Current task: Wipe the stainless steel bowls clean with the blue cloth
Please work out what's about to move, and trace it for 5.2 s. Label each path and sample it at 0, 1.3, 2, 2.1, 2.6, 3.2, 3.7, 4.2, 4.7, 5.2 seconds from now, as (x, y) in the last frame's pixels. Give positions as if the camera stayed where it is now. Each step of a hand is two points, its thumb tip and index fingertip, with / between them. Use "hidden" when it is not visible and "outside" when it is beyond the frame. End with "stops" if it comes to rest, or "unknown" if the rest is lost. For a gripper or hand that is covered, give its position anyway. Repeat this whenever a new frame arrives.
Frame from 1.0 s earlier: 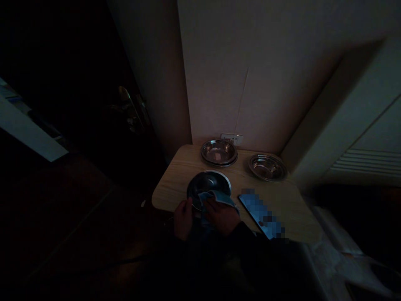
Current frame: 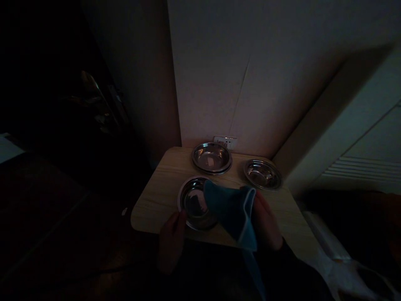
blue cloth: (233, 214) (202, 203) (215, 216) (212, 217) (217, 211) (232, 206) (201, 218) (198, 214) (200, 211) (205, 209)
stainless steel bowl: (199, 203) hidden (201, 198) (201, 198) (201, 198) (201, 198) (202, 197) (204, 196) (204, 197) (208, 196)
left hand: (186, 210)/(188, 221) (187, 187)/(191, 190) (205, 201)/(203, 194) (201, 196)/(201, 196) (203, 210)/(205, 203) (177, 196)/(174, 201) (186, 209)/(187, 216) stops
right hand: (245, 195)/(237, 192) (220, 202)/(221, 204) (227, 188)/(225, 195) (227, 188)/(224, 187) (226, 210)/(219, 202) (237, 201)/(233, 192) (199, 252)/(197, 224) (198, 230)/(192, 217) (195, 230)/(191, 217) (197, 227)/(193, 214)

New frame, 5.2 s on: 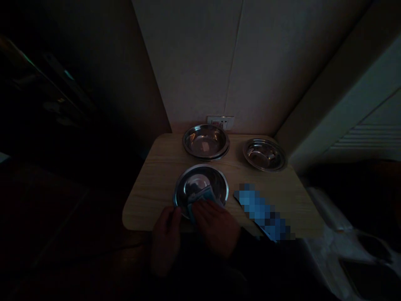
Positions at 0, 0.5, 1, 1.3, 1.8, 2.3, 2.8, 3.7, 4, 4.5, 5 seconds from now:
blue cloth: (202, 201) (209, 200) (203, 197) (191, 194) (204, 196) (205, 193) (189, 197) (196, 198) (199, 199) (202, 198) (198, 201)
left hand: (181, 207)/(182, 213) (184, 205)/(179, 189) (180, 203)/(180, 194) (179, 204)/(180, 196) (174, 199)/(171, 192) (175, 200)/(172, 185) (172, 204)/(169, 191) (179, 204)/(181, 198) (176, 204)/(176, 199) (175, 200)/(176, 196) (172, 202)/(173, 197)
right hand: (194, 222)/(188, 209) (207, 222)/(197, 208) (196, 220)/(189, 205) (184, 213)/(179, 196) (200, 222)/(193, 209) (205, 224)/(199, 212) (181, 216)/(176, 200) (188, 218)/(182, 203) (190, 219)/(186, 207) (194, 221)/(189, 209) (189, 224)/(184, 212)

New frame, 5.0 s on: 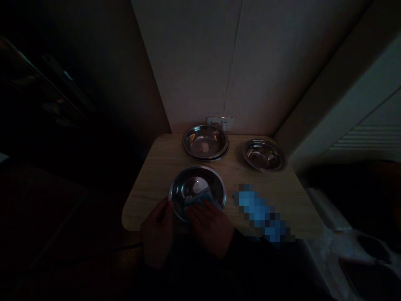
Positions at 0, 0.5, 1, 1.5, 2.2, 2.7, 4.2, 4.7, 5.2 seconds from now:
blue cloth: (198, 201) (200, 202) (200, 201) (196, 205) (193, 201) (192, 200) (194, 202) (207, 195) (210, 193)
left hand: (171, 202)/(173, 198) (175, 198)/(176, 193) (175, 198)/(175, 194) (175, 194)/(175, 192) (179, 208)/(182, 206) (178, 205)/(179, 204) (177, 207)/(178, 204) (180, 204)/(181, 203) (180, 204)/(181, 204)
right hand: (188, 225)/(183, 213) (189, 227)/(185, 212) (191, 230)/(186, 210) (190, 223)/(184, 210) (185, 220)/(182, 203) (184, 219)/(179, 203) (191, 225)/(185, 205) (205, 225)/(196, 206) (207, 224)/(196, 207)

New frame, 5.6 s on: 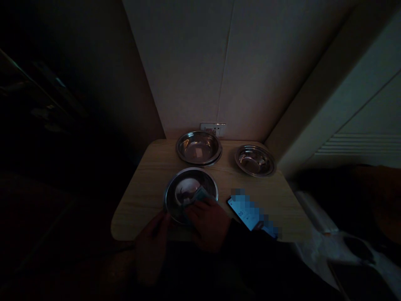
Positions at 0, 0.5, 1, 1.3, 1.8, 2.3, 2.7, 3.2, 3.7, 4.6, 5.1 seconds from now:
blue cloth: (197, 201) (185, 207) (192, 208) (202, 205) (198, 206) (204, 206) (203, 205) (195, 208) (191, 208) (207, 205) (207, 204)
stainless steel bowl: (191, 196) (194, 195) (196, 196) (196, 200) (196, 198) (198, 201) (196, 200) (192, 199) (194, 197) (198, 198) (197, 200)
right hand: (189, 233)/(183, 213) (181, 226)/(172, 205) (184, 230)/(178, 212) (194, 228)/(185, 216) (187, 230)/(182, 214) (192, 230)/(186, 214) (194, 230)/(186, 215) (183, 228)/(178, 214) (180, 227)/(176, 213) (196, 225)/(189, 220) (196, 228)/(191, 215)

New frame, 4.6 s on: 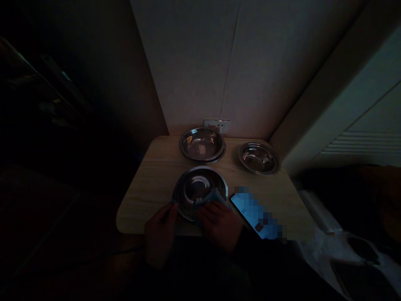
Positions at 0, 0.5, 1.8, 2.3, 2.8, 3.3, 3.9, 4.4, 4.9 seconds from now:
blue cloth: (209, 201) (210, 201) (207, 205) (207, 199) (209, 199) (212, 198) (201, 203) (212, 198) (211, 201)
left hand: (178, 204)/(179, 206) (177, 203)/(179, 205) (181, 213)/(183, 211) (180, 208)/(182, 212) (182, 207)/(182, 216) (183, 207)/(182, 215) (181, 205)/(180, 216) (182, 201)/(180, 213) (182, 199)/(182, 202)
right hand: (198, 221)/(192, 215) (198, 224)/(193, 211) (197, 219)/(191, 207) (198, 216)/(193, 205) (198, 217)/(193, 205) (202, 213)/(195, 206) (193, 222)/(186, 208) (205, 218)/(198, 210) (205, 228)/(199, 211)

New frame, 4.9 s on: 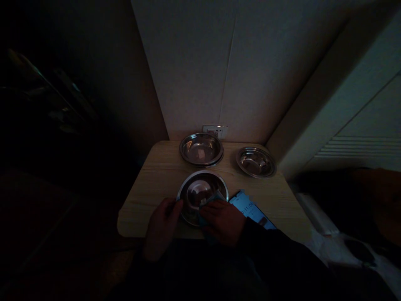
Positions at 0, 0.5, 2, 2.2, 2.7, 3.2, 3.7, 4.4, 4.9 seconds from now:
blue cloth: (211, 203) (200, 195) (208, 211) (205, 211) (196, 207) (192, 208) (191, 206) (210, 201) (210, 201)
left hand: (183, 200)/(183, 203) (182, 205)/(183, 199) (184, 205)/(185, 200) (184, 204)/(184, 202) (180, 214)/(180, 209) (179, 209)/(180, 206) (180, 209)/(180, 207) (181, 205)/(180, 203) (179, 205)/(179, 203)
right hand: (206, 229)/(199, 213) (193, 200)/(191, 185) (202, 236)/(195, 225) (198, 240)/(191, 219) (188, 224)/(183, 208) (184, 225)/(180, 208) (183, 223)/(179, 207) (203, 224)/(197, 209) (199, 225)/(193, 211)

